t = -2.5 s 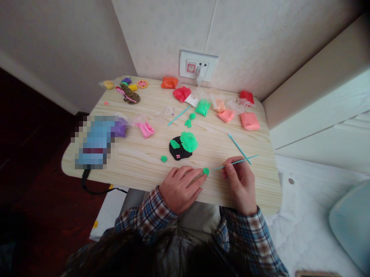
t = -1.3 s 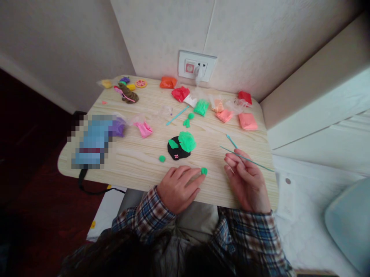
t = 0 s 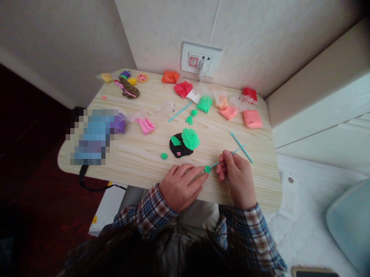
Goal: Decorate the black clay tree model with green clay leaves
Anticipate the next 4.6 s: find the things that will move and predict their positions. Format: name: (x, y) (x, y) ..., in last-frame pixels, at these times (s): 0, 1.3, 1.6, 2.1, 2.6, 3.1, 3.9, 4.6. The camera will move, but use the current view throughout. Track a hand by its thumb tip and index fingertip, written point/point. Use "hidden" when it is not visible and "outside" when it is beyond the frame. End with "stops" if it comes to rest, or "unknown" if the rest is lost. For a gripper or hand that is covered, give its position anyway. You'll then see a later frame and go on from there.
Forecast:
teal plastic sculpting knife: (227, 156) (228, 160) (231, 162) (238, 162) (249, 166) (252, 167) (248, 168) (246, 166)
left hand: (202, 187)/(208, 175) (202, 185)/(209, 175) (201, 185)/(209, 175) (201, 177)/(203, 169) (203, 176)/(208, 168) (203, 172)/(203, 173) (200, 173)/(207, 168) (207, 176)/(203, 168)
right hand: (224, 150)/(219, 161) (224, 152)/(219, 163) (228, 154)/(222, 165) (243, 155)/(231, 166) (256, 161)/(243, 172) (258, 162)/(244, 173) (248, 165)/(235, 169) (240, 165)/(234, 158)

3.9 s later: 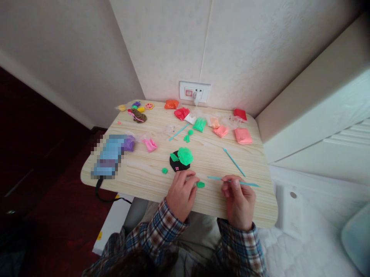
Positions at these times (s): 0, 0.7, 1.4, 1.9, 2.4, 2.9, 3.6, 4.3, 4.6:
teal plastic sculpting knife: (234, 182) (234, 180) (230, 190) (225, 192) (220, 189) stops
left hand: (195, 186)/(201, 182) (202, 189)/(198, 181) (202, 186)/(202, 180) (202, 183)/(202, 177) stops
right hand: (232, 179)/(224, 183) (228, 179)/(224, 173) (224, 191)/(218, 184) (226, 195)/(219, 186) (221, 195)/(214, 185) (220, 197)/(213, 188) (220, 198)/(212, 187) (221, 195)/(213, 185) (220, 195)/(212, 186)

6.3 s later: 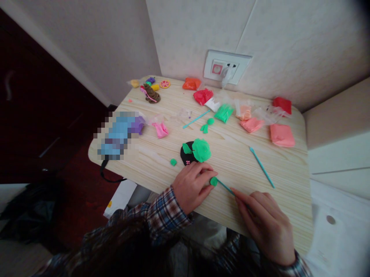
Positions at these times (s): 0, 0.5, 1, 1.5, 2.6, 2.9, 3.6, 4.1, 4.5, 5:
teal plastic sculpting knife: (238, 197) (239, 198) (239, 199) (251, 199) (247, 200) (245, 203) (244, 205) (240, 206) (238, 206) (237, 209)
left hand: (214, 185)/(218, 176) (220, 187)/(214, 177) (218, 184)/(214, 179) (208, 185)/(221, 180) (215, 188)/(217, 182) (215, 188)/(218, 183) (216, 188)/(218, 184) stops
right hand: (239, 202)/(232, 191) (239, 203)/(232, 192) (238, 204)/(230, 193) (248, 203)/(243, 193) (250, 205)/(241, 194) (248, 210)/(238, 197) (245, 210)/(236, 197) (239, 211)/(231, 198) (239, 212)/(232, 199) (237, 212)/(229, 200)

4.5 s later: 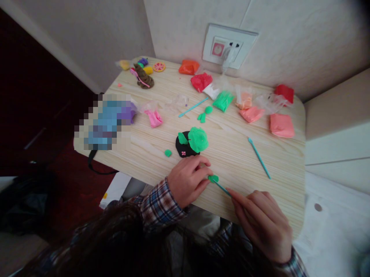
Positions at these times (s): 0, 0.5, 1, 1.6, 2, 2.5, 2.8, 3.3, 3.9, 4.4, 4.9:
teal plastic sculpting knife: (233, 197) (232, 200) (239, 198) (243, 167) (244, 172) stops
small green clay leaf: (213, 178) (213, 179) (212, 179) (206, 180) (162, 152) (162, 142) (163, 144) (166, 144) (168, 146) (171, 143) (173, 143)
left hand: (210, 179)/(212, 176) (212, 180)/(210, 176) (214, 184)/(213, 175) (212, 183)/(211, 184) (165, 158)/(167, 152) (163, 143)/(162, 140) (163, 145)/(165, 143) (165, 145)/(166, 143) (166, 147)/(169, 144) (170, 149)/(171, 142) (171, 149)/(172, 141)
right hand: (234, 203)/(228, 191) (232, 203)/(224, 192) (241, 204)/(233, 190) (240, 189)/(251, 171) (206, 182)/(208, 168) (204, 166)/(208, 142) (209, 149)/(212, 129) (229, 125)/(194, 116) (221, 124)/(196, 113) (223, 123)/(193, 113) (220, 122)/(192, 113)

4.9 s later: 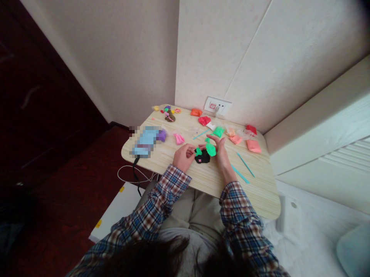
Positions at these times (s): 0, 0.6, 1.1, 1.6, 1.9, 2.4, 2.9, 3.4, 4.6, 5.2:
left hand: (194, 155)/(196, 150) (194, 155)/(195, 147) (195, 155)/(196, 147) (195, 155)/(197, 147) (195, 155)/(197, 148) (196, 156)/(197, 148) (195, 156)/(197, 148) (193, 156)/(195, 150) (202, 148)/(207, 143) (200, 149)/(205, 143)

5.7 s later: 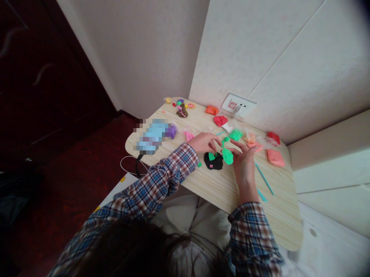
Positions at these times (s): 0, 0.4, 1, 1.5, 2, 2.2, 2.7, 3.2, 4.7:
left hand: (214, 154)/(223, 148) (215, 153)/(221, 149) (220, 151)/(223, 151) (215, 157)/(217, 152) (215, 159)/(216, 151) (215, 158)/(217, 149) (214, 159)/(217, 149) (212, 158)/(218, 149) (216, 152)/(220, 148)
right hand: (257, 145)/(231, 141) (257, 144)/(232, 142) (255, 145)/(232, 142) (252, 144)/(230, 143) (255, 140)/(225, 156) (252, 140)/(221, 156) (250, 141)/(219, 153) (252, 142)/(220, 154) (258, 143)/(224, 149)

